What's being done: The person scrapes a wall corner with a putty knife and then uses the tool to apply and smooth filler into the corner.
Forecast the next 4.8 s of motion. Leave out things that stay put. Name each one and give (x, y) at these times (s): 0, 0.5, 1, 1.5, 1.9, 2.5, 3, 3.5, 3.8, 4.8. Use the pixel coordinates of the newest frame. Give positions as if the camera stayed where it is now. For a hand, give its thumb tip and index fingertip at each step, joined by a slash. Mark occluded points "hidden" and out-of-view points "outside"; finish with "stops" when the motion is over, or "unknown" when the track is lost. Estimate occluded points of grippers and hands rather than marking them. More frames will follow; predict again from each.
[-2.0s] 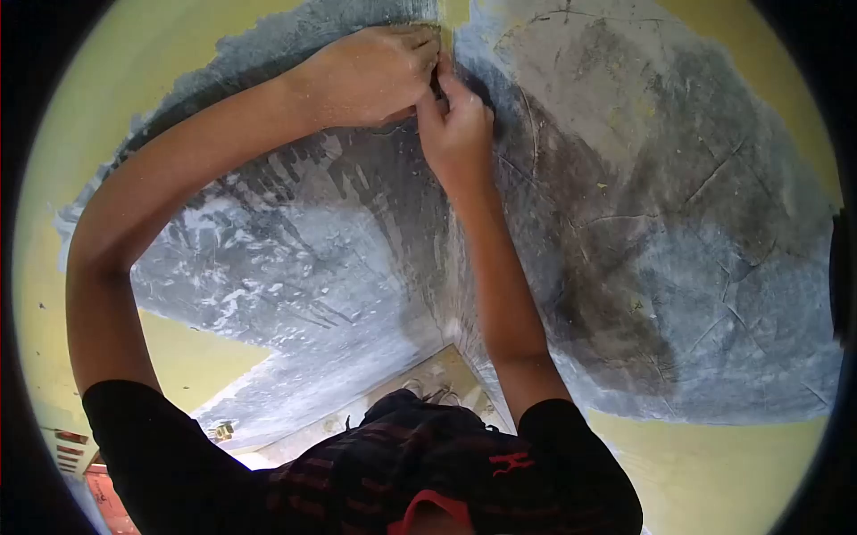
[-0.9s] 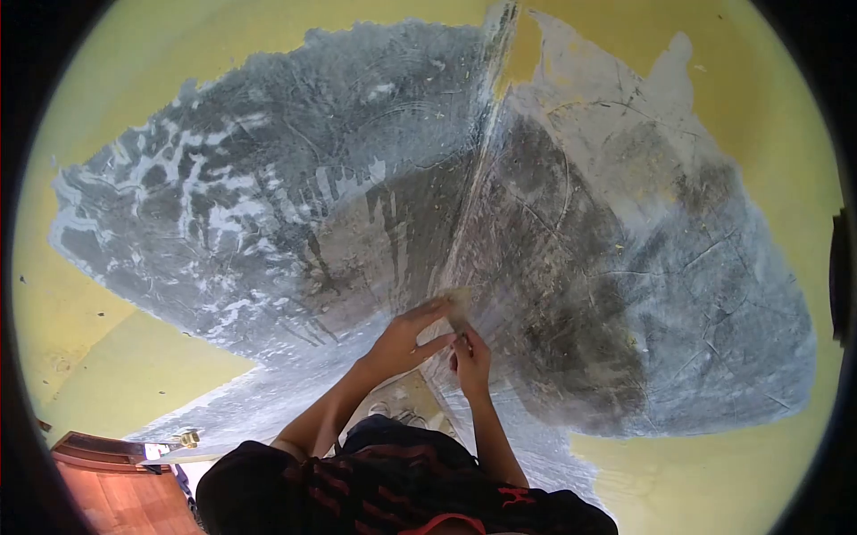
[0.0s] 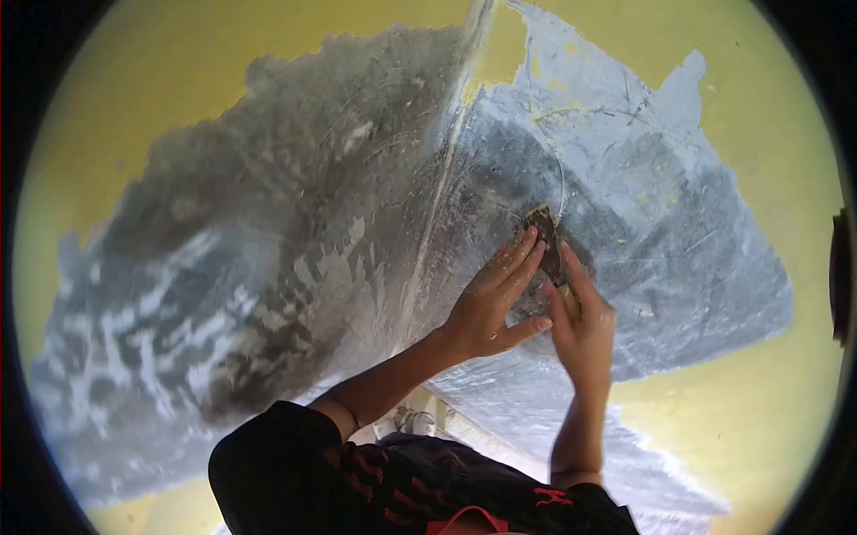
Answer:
putty knife with wooden handle: (552, 261) (549, 193) (533, 140) (524, 137) (515, 135) (501, 129) (493, 137) (498, 132) (518, 140) (512, 126)
left hand: (549, 323)/(538, 243) (555, 282)/(531, 179) (549, 238)/(522, 129) (542, 244)/(513, 126) (548, 251)/(503, 122) (539, 242)/(493, 110) (539, 223)/(484, 116) (529, 211)/(487, 113) (536, 198)/(499, 116) (552, 162)/(507, 105)
right hand: (555, 288)/(569, 245) (557, 225)/(565, 185) (555, 160)/(550, 135) (540, 154)/(539, 131) (535, 145)/(533, 121) (523, 140)/(519, 115) (512, 151)/(511, 130) (516, 148)/(519, 126) (526, 149)/(527, 125) (529, 137)/(526, 113)

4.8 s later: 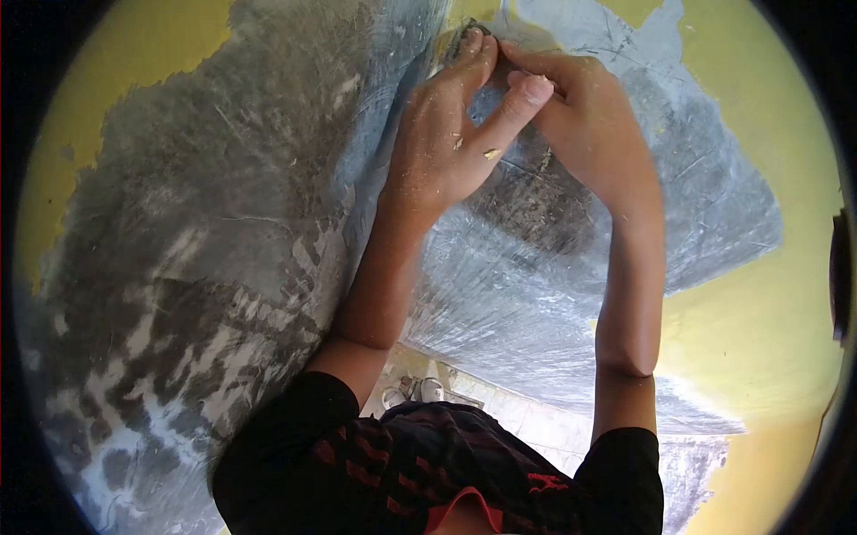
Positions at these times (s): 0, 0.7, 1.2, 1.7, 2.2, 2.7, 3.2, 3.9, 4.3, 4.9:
putty knife with wooden handle: (502, 67) (498, 68) (496, 65) (500, 73) (496, 77) (500, 80) (483, 76) (511, 65) (518, 70) (525, 63)
left hand: (557, 98)/(490, 48) (563, 97)/(502, 45) (542, 78)/(475, 42) (546, 88)/(490, 48) (537, 86)/(487, 55) (539, 85)/(500, 56) (545, 87)/(490, 42) (532, 77)/(488, 46) (556, 95)/(500, 42) (551, 78)/(506, 45)
right hand: (523, 76)/(513, 54) (510, 77)/(500, 55) (519, 75)/(508, 49) (527, 81)/(511, 61) (517, 89)/(513, 79) (523, 91)/(509, 70) (492, 81)/(486, 71) (524, 78)/(515, 58) (542, 80)/(532, 61) (553, 82)/(542, 66)

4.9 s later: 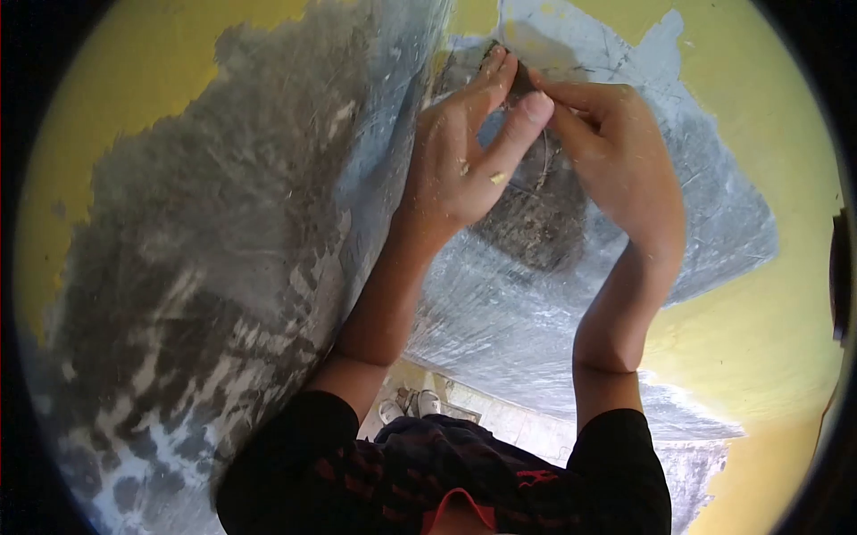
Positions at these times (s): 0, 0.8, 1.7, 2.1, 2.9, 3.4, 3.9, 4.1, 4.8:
putty knife with wooden handle: (522, 84) (516, 87) (496, 65) (515, 93) (473, 296) (543, 276) (516, 261) (512, 260) (521, 238)
left hand: (548, 103)/(503, 65) (562, 116)/(506, 64) (520, 80)/(476, 45) (542, 127)/(494, 69) (521, 296)/(520, 249) (530, 323)/(534, 261) (518, 307)/(514, 241) (519, 303)/(511, 239) (532, 289)/(524, 218)
right hand: (550, 105)/(539, 86) (535, 92)/(523, 71) (522, 86)/(516, 67) (532, 123)/(527, 89) (465, 319)/(462, 321) (527, 303)/(532, 287) (512, 284)/(501, 271) (510, 285)/(500, 267) (516, 263)/(510, 246)

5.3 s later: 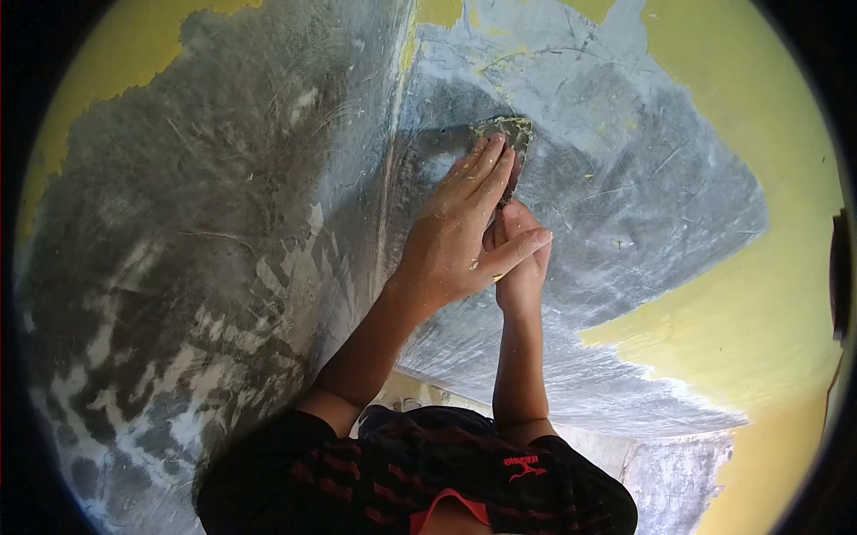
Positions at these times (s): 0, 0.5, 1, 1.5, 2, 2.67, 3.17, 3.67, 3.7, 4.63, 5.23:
putty knife with wooden handle: (510, 181) (515, 144) (502, 106) (478, 87) (481, 89) (485, 58) (487, 89) (484, 83) (484, 83) (490, 74) (493, 51)
left hand: (539, 239)/(507, 152) (555, 201)/(500, 114) (537, 196)/(482, 89) (539, 146)/(466, 61) (539, 140)/(466, 59) (557, 119)/(466, 29) (543, 144)/(469, 62) (542, 136)/(468, 54) (541, 135)/(468, 53) (554, 129)/(467, 45) (565, 109)/(473, 23)
right hand: (510, 208)/(487, 210) (530, 172)/(510, 184) (524, 125)/(494, 134) (455, 101)/(429, 118) (477, 113)/(447, 120) (475, 102)/(454, 94) (496, 122)/(451, 112) (508, 106)/(448, 80) (507, 109)/(447, 83) unknown

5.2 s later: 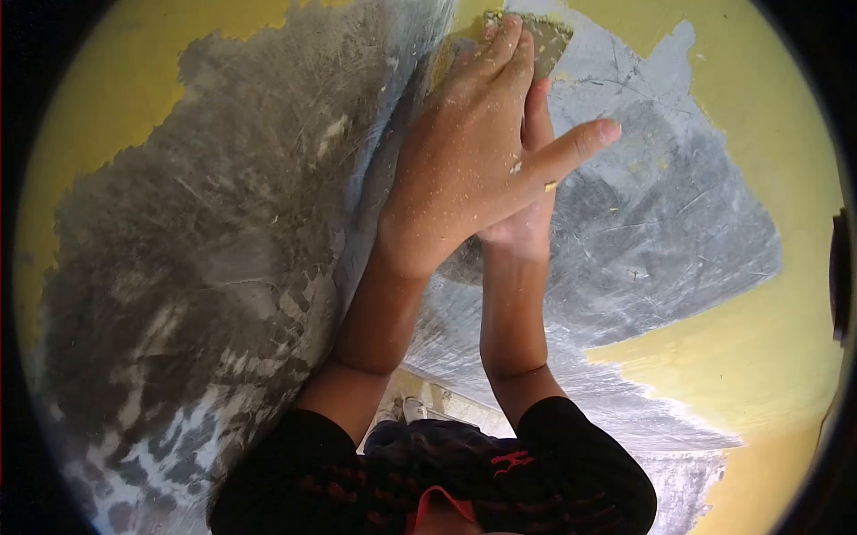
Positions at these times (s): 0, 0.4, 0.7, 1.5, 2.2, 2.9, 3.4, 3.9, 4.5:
putty knife with wooden handle: (534, 78) (536, 104) (537, 105) hidden hidden hidden (520, 115) (553, 127) (558, 87)
left hand: (606, 157)/(516, 46) (600, 172)/(518, 67) (601, 176)/(521, 66) (610, 163)/(521, 60) (625, 125)/(523, 35) (618, 119)/(515, 15) (591, 168)/(495, 72) (592, 200)/(527, 78) (557, 164)/(530, 71)
right hand: (553, 118)/(493, 77) (585, 96)/(527, 67) (582, 103)/(523, 71) (592, 108)/(526, 73) (578, 88)/(523, 76) (588, 96)/(523, 56) (548, 114)/(498, 131) (569, 108)/(558, 73) (589, 133)/(578, 81)

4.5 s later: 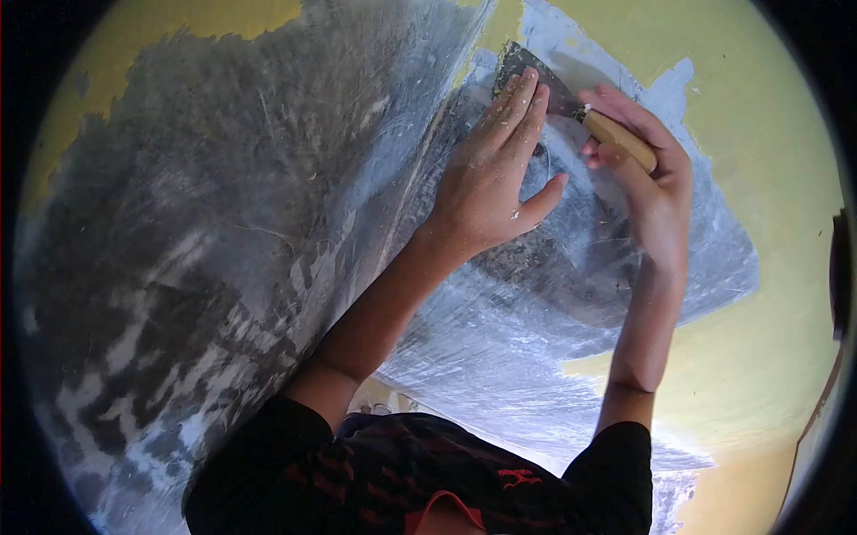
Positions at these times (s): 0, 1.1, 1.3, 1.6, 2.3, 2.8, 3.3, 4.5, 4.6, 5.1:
putty knife with wooden handle: (569, 104) (544, 92) (558, 105) (552, 101) (551, 100) (543, 94) (534, 89) (554, 100) (561, 103) (543, 95)
left hand: (558, 174)/(547, 87) (515, 150)/(532, 77) (525, 161)/(543, 85) (524, 159)/(539, 81) (507, 155)/(532, 78) (516, 159)/(530, 71) (501, 152)/(518, 66) (517, 164)/(542, 83) (517, 166)/(544, 86) (500, 162)/(525, 78)
right hand: (593, 147)/(588, 102) (641, 97)/(613, 133) (652, 110)/(623, 152) (645, 102)/(619, 146) (632, 83)/(612, 120) (639, 87)/(619, 131) (607, 77)/(587, 108) (625, 97)/(592, 127) (631, 97)/(601, 129) (624, 103)/(584, 134)

